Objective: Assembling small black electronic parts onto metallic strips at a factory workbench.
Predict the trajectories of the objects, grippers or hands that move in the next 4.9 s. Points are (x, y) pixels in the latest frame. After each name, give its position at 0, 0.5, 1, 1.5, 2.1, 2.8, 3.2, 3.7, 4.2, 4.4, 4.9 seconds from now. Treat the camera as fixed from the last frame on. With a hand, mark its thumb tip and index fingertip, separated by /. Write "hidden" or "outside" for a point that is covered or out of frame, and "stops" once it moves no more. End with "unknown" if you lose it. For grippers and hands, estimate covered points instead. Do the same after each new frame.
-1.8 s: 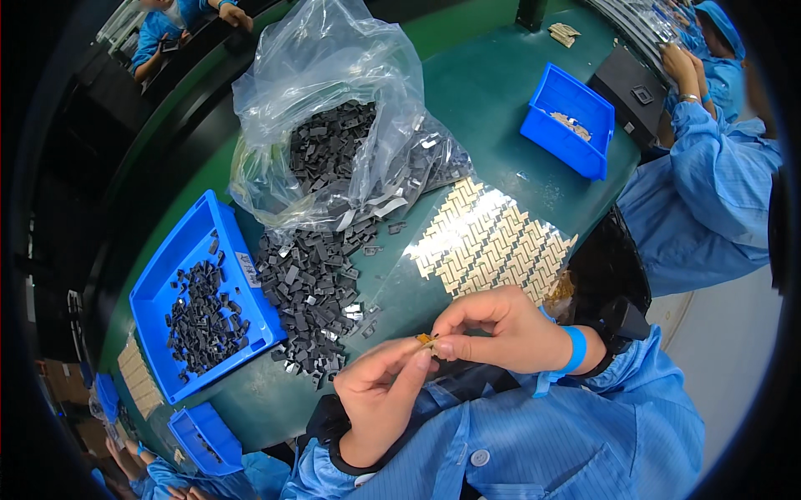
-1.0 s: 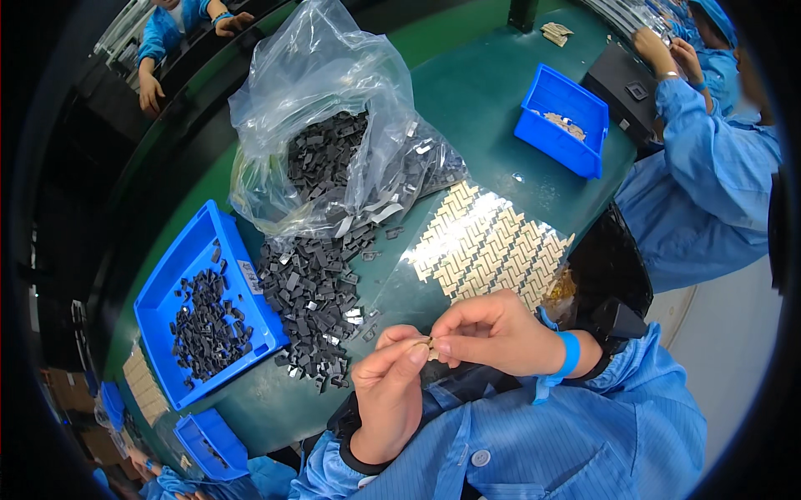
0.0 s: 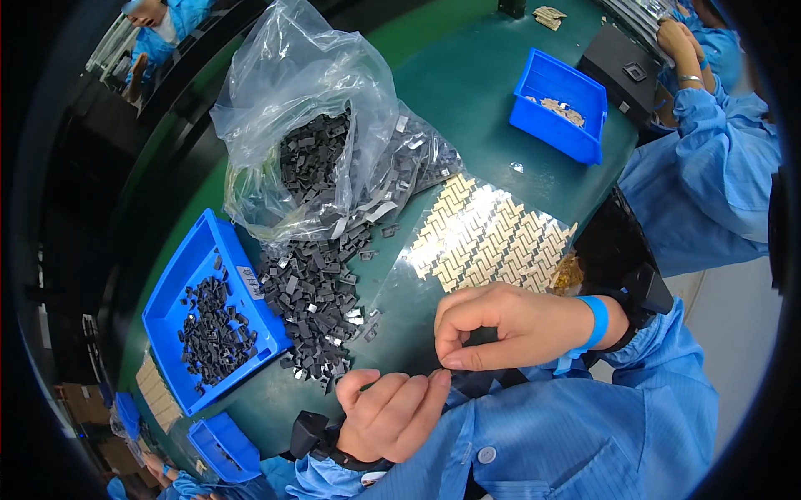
small adhesive strip: (444, 369) (443, 287) (438, 324) (415, 332) (410, 329) (411, 336) (411, 339) hidden hidden hidden hidden
small black plastic part: hidden hidden (387, 337) (405, 344) (406, 338) (410, 342) (411, 343) (407, 355) (419, 363) (415, 361) (385, 378)
left hand: (426, 386)/(443, 386) (359, 297)/(351, 280) (370, 342)/(379, 328) (393, 361)/(401, 332) (410, 362)/(397, 336) (412, 364)/(401, 338) (414, 367)/(399, 341) (403, 371)/(382, 338) (423, 372)/(405, 328) (414, 375)/(409, 335) (353, 393)/(360, 368)
right hand: (454, 371)/(456, 362) (462, 296)/(465, 292) (448, 337)/(447, 321) (422, 360)/(420, 329) (425, 348)/(423, 340) (421, 349)/(427, 340) (420, 352)/(433, 343) (426, 363)/(424, 345) (429, 368)/(437, 365) (423, 361)/(429, 363) (442, 361)/(452, 340)

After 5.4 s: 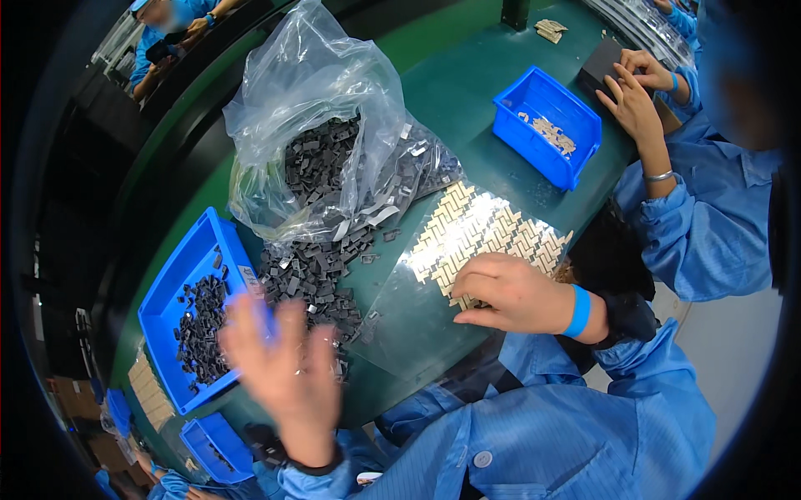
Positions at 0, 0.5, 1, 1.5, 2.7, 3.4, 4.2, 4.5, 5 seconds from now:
small adhesive strip: hidden hidden hidden hidden (427, 346) (418, 345) (421, 346) (398, 353) (445, 365)
left hand: (318, 346)/(297, 315) (448, 322)/(442, 284) (447, 325)/(443, 289) (428, 343)/(437, 325) (423, 362)/(431, 352) (416, 358)/(415, 343) (412, 359)/(417, 347) (396, 363)/(391, 355) (423, 387)/(446, 384)
right hand: (465, 324)/(462, 301) (468, 321)/(460, 298) (476, 298)/(472, 290) (448, 342)/(451, 341) (451, 326)/(448, 325) (439, 356)/(433, 348) (448, 354)/(438, 349) (594, 287)/(600, 282) (461, 370)/(454, 362)

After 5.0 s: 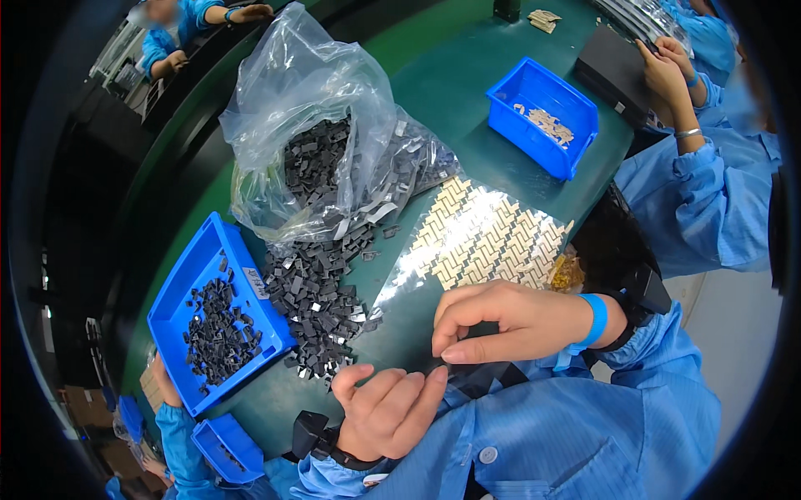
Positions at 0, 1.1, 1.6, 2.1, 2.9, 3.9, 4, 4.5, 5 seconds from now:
small adhesive strip: (442, 362) (432, 306) (410, 333) (406, 331) (411, 332) (409, 330) (408, 330) (405, 326) (409, 332)
small black plastic part: hidden (349, 310) (410, 343) (404, 340) (408, 339) (406, 337) (406, 337) (403, 334) (408, 338)
left hand: (422, 388)/(443, 384) (346, 320)/(338, 299) (396, 360)/(401, 334) (406, 362)/(394, 333) (410, 362)/(398, 337) (396, 357)/(393, 338) (397, 354)/(394, 335) (404, 357)/(393, 330) (410, 362)/(398, 336)
right hand: (456, 367)/(451, 359) (442, 314)/(442, 304) (422, 359)/(421, 330) (421, 343)/(421, 334) (418, 349)/(425, 340) (417, 348)/(425, 338) (417, 348)/(425, 338) (420, 338)/(421, 335) (418, 345)/(425, 340)

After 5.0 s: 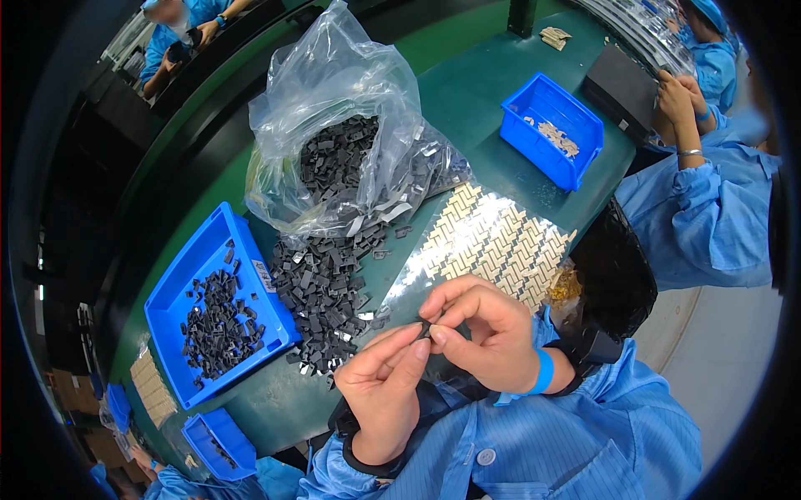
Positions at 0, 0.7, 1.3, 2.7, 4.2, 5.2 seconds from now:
small black plastic part: (424, 331) (427, 330) (426, 345) (431, 353) hidden hidden
small adhesive strip: hidden hidden hidden hidden (446, 271) (432, 316)
left hand: (424, 354)/(415, 329) (424, 351)/(417, 333) (419, 365)/(415, 345) (406, 371)/(419, 350) (446, 319)/(441, 283) (447, 363)/(450, 347)
right hand: (434, 338)/(441, 333) (434, 343)/(442, 336) (439, 360)/(439, 345) (430, 380)/(434, 346) (466, 284)/(464, 272) (458, 359)/(459, 347)

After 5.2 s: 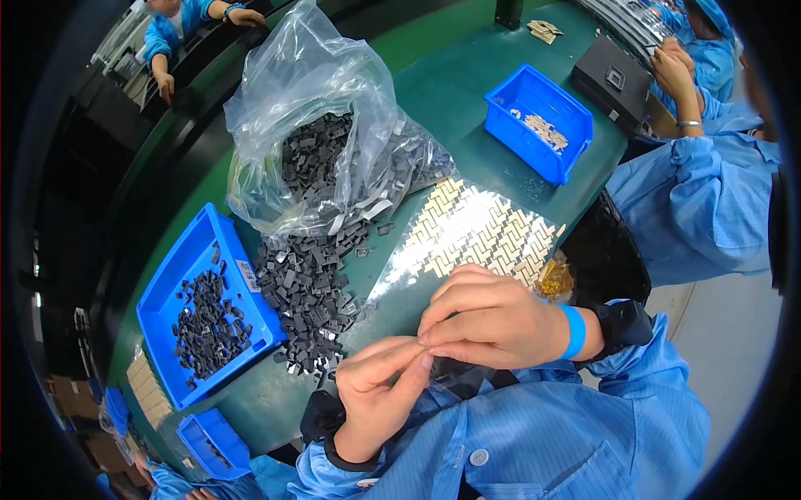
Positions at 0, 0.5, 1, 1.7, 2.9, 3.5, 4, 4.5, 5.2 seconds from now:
small adhesive strip: (414, 314) (404, 341) (412, 348) (413, 339) (431, 365) (415, 288) (409, 287) (390, 306) (386, 315)
small black plastic part: hidden hidden hidden hidden hidden hidden hidden (367, 319) (389, 328)
left hand: (431, 363)/(433, 346) (408, 357)/(416, 351) (420, 362)/(425, 354) (408, 354)/(409, 339) (415, 383)/(430, 378) (347, 305)/(343, 294) (329, 293)/(332, 273) (340, 321)/(347, 298) (373, 341)/(384, 313)
right hand: (441, 358)/(440, 345) (438, 335)/(428, 332) (432, 354)/(427, 346) (427, 353)/(415, 346) (437, 367)/(438, 364) (434, 295)/(436, 292) (429, 293)/(429, 293) (406, 319)/(405, 309) (400, 342)/(398, 313)

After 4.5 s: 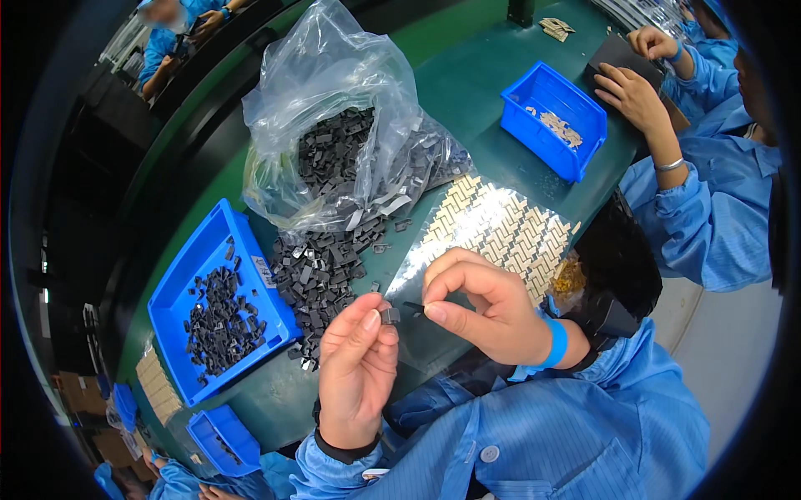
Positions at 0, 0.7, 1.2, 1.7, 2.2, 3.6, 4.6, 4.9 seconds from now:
small black plastic part: (389, 316) (412, 325) (415, 324) (417, 324) (417, 328) (423, 352) (281, 358) hidden
left hand: (364, 320)/(370, 297) (397, 339)/(407, 311) (407, 350)/(405, 319) (417, 352)/(410, 321) (419, 354)/(412, 325) (421, 364)/(410, 325) (279, 378)/(273, 358) (211, 347)/(189, 327)
right hand: (430, 319)/(429, 309) (424, 340)/(423, 314) (435, 333)/(435, 322) (432, 327)/(436, 328) (430, 337)/(434, 333) (440, 353)/(437, 350) (487, 421)/(473, 410) (521, 482)/(516, 481)

